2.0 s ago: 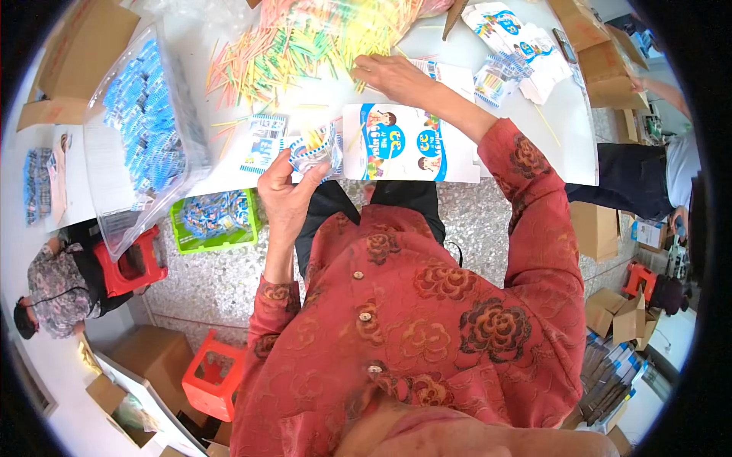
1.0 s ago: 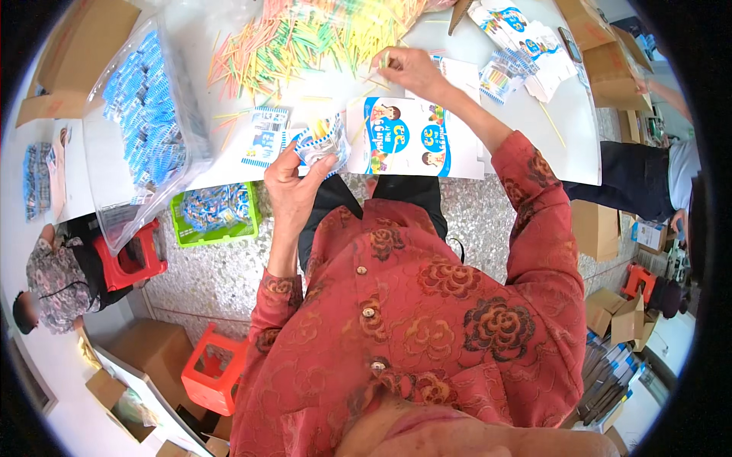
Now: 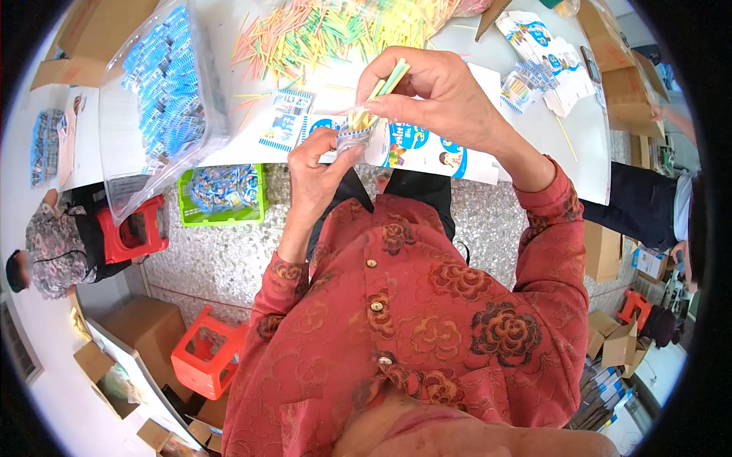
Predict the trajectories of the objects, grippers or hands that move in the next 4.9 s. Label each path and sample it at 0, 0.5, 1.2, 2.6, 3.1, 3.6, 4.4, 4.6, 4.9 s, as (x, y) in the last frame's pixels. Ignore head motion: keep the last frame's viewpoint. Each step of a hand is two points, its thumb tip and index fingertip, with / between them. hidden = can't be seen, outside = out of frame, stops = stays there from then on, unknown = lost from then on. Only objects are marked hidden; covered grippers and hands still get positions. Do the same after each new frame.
blue-striped clear candy packet: (353, 133) (351, 135) (358, 115) (337, 134) (338, 135) (342, 130) (348, 125) (354, 128) (347, 124)
bunch of green and yellow candy straws: (384, 88) (359, 101) hidden hidden hidden hidden hidden hidden hidden
left hand: (358, 148)/(349, 145) (355, 149)/(350, 140) (345, 119)/(345, 122) (315, 135)/(323, 135) (313, 136)/(320, 138) (318, 131)/(327, 133) (331, 132)/(337, 124) (350, 140)/(345, 128) (347, 140)/(341, 130)
right hand: (373, 106)/(365, 99) (364, 107)/(352, 94) (377, 92)/(373, 88) (412, 179)/(400, 172) (409, 115)/(402, 105) (409, 132)/(395, 120) (369, 118)/(361, 108) (375, 118)/(368, 107) (363, 130)/(360, 113)

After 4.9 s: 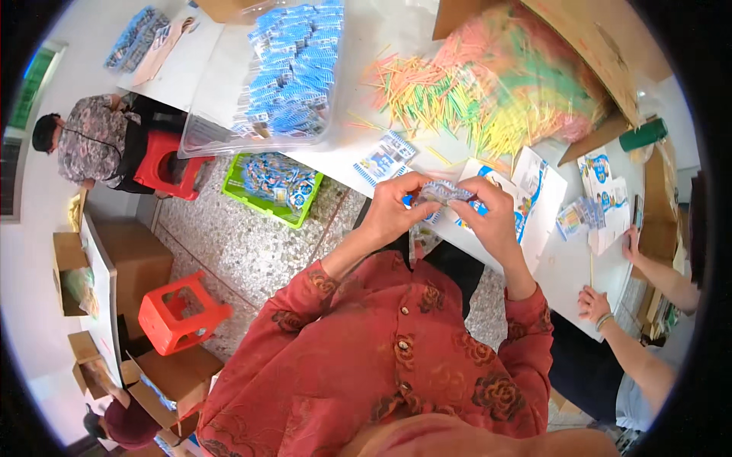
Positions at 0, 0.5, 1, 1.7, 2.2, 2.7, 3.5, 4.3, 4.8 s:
blue-striped clear candy packet: (441, 193) (246, 44) (258, 53) hidden hidden hidden hidden hidden hidden
left hand: (435, 206)/(434, 195) (244, 49)/(241, 48) (249, 60)/(247, 59) (233, 52)/(237, 53) (269, 40)/(264, 25) (294, 27)/(288, 13) (261, 56)/(260, 51) (279, 55)/(284, 31) (382, 162)/(370, 139)
right hand: (452, 205)/(457, 191) (498, 198)/(502, 182) (495, 207)/(496, 192) (481, 204)/(480, 189) (484, 206)/(488, 192) (483, 204)/(487, 190) (485, 206)/(486, 194) (498, 203)/(502, 189) (518, 214)/(516, 208)

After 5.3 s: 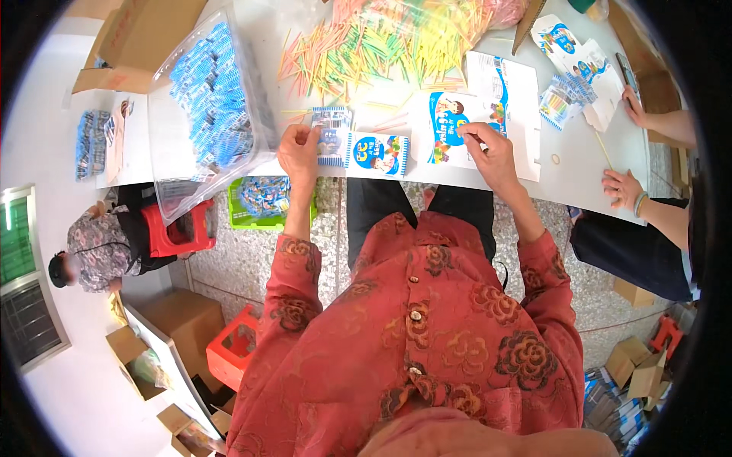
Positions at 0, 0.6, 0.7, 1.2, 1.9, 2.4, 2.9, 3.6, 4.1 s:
blue-striped clear candy packet: (331, 135) (339, 131) (329, 134) (324, 131) (376, 139) (381, 148) (368, 151) (324, 145) (321, 165)
blue-striped clear candy packet: hidden hidden hidden hidden hidden hidden (361, 131) (377, 99) hidden
left hand: (316, 129)/(308, 133) (315, 126)/(312, 127) (310, 127)/(308, 127) (298, 127)/(296, 122) (352, 130)/(353, 134) (379, 150)/(374, 152) (360, 147)/(360, 141) (305, 139)/(321, 138) (302, 153)/(315, 145)
right hand: (465, 136)/(462, 130) (530, 92)/(531, 73) (590, 73)/(596, 60) (582, 64)/(584, 49) (374, 124)/(389, 119) (383, 136)/(381, 122) (374, 135)/(393, 129) (385, 83)/(402, 89) unknown

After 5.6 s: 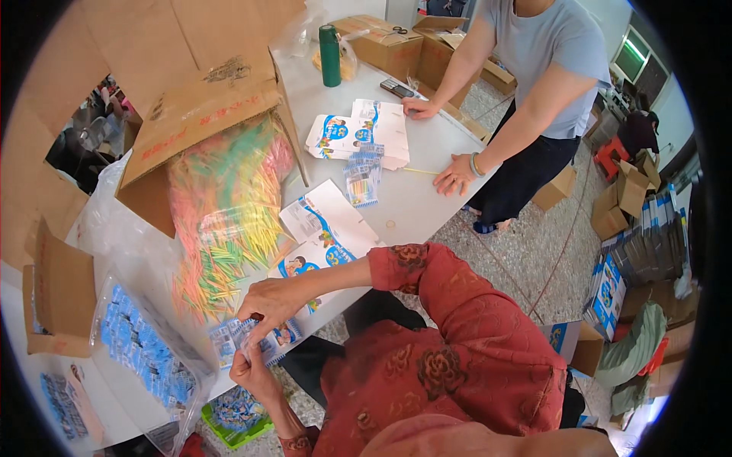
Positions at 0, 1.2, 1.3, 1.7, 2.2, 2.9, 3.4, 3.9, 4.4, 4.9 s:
blue-striped clear candy packet: (250, 342) (278, 331) (276, 331) (280, 330) (295, 327) (288, 329) (281, 336) stops
left hand: (250, 343)/(253, 338) (283, 337)/(280, 342) (281, 335)/(279, 340) (286, 336)/(283, 341) (300, 336)/(296, 337) (292, 337)/(288, 340) (284, 346)/(280, 355) stops
right hand: (255, 348)/(267, 323) (281, 323)/(262, 311) (281, 321)/(260, 308) (289, 324)/(278, 319) (296, 323)/(289, 321) (284, 286)/(279, 281) (288, 246)/(284, 242) (278, 250)/(275, 249) (269, 257)/(258, 258) (274, 258)/(263, 260)

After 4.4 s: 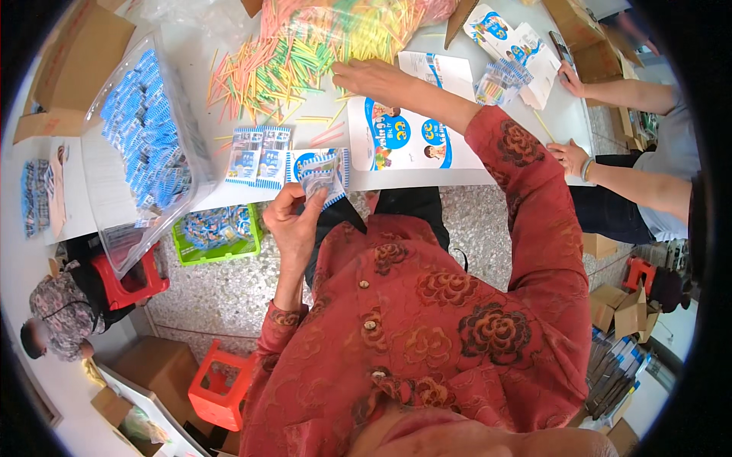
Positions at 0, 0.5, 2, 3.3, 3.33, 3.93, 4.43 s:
blue-striped clear candy packet: (323, 178) (324, 179) (320, 176) (325, 177) (325, 176) (325, 175) (344, 169)
bunch of mostly yellow candy straws: hidden hidden hidden (395, 76) (395, 77) (401, 73) (391, 104)
left hand: (320, 191)/(313, 195) (323, 191)/(314, 198) (317, 188)/(308, 194) (327, 193)/(321, 191) (328, 192)/(322, 189) (331, 187)/(321, 195) (342, 180)/(334, 181)
right hand: (357, 86)/(345, 81) (360, 91)/(348, 86) (353, 99)/(351, 93) (384, 76)/(387, 75) (385, 78)/(387, 77) (388, 77)/(391, 76) (381, 113)/(375, 107)

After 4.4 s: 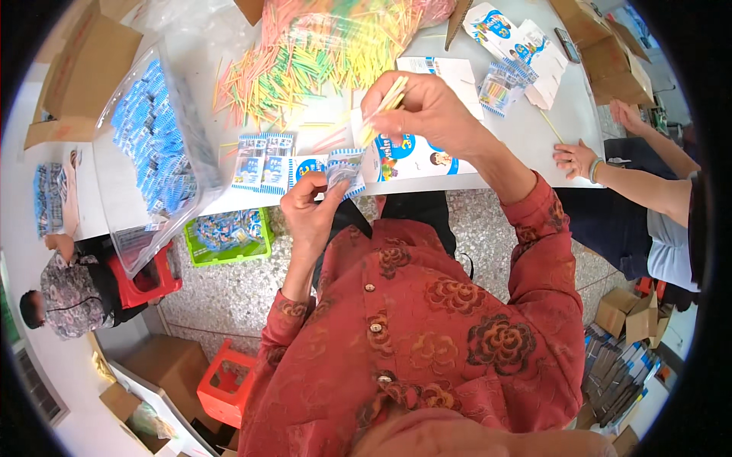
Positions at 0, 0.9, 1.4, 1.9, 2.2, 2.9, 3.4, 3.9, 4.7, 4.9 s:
blue-striped clear candy packet: (345, 173) (354, 176) (357, 163) (354, 159) (349, 180) (321, 173) (322, 175) (332, 171) (327, 173) (334, 169)
bunch of mostly yellow candy straws: (384, 109) (377, 131) (367, 120) hidden hidden hidden hidden hidden hidden hidden
small bunch of yellow candy straws: hidden hidden hidden hidden hidden hidden (375, 55) (354, 114) (339, 141) (334, 137)
left hand: (343, 184)/(335, 185) (353, 185)/(348, 186) (357, 176)/(355, 168) (354, 166)/(353, 155) (343, 171)/(348, 175) (303, 172)/(319, 172) (321, 177)/(318, 162) (333, 178)/(325, 165) (331, 175)/(322, 160) (325, 172)/(329, 163)
right hand: (374, 118)/(369, 112) (364, 154)/(363, 142) (357, 136)/(351, 125) (347, 133)/(327, 126) (344, 164)/(314, 147) (381, 80)/(364, 75) (373, 55)/(368, 51) (363, 108)/(350, 101) (346, 143)/(339, 134) (340, 140)/(334, 134)

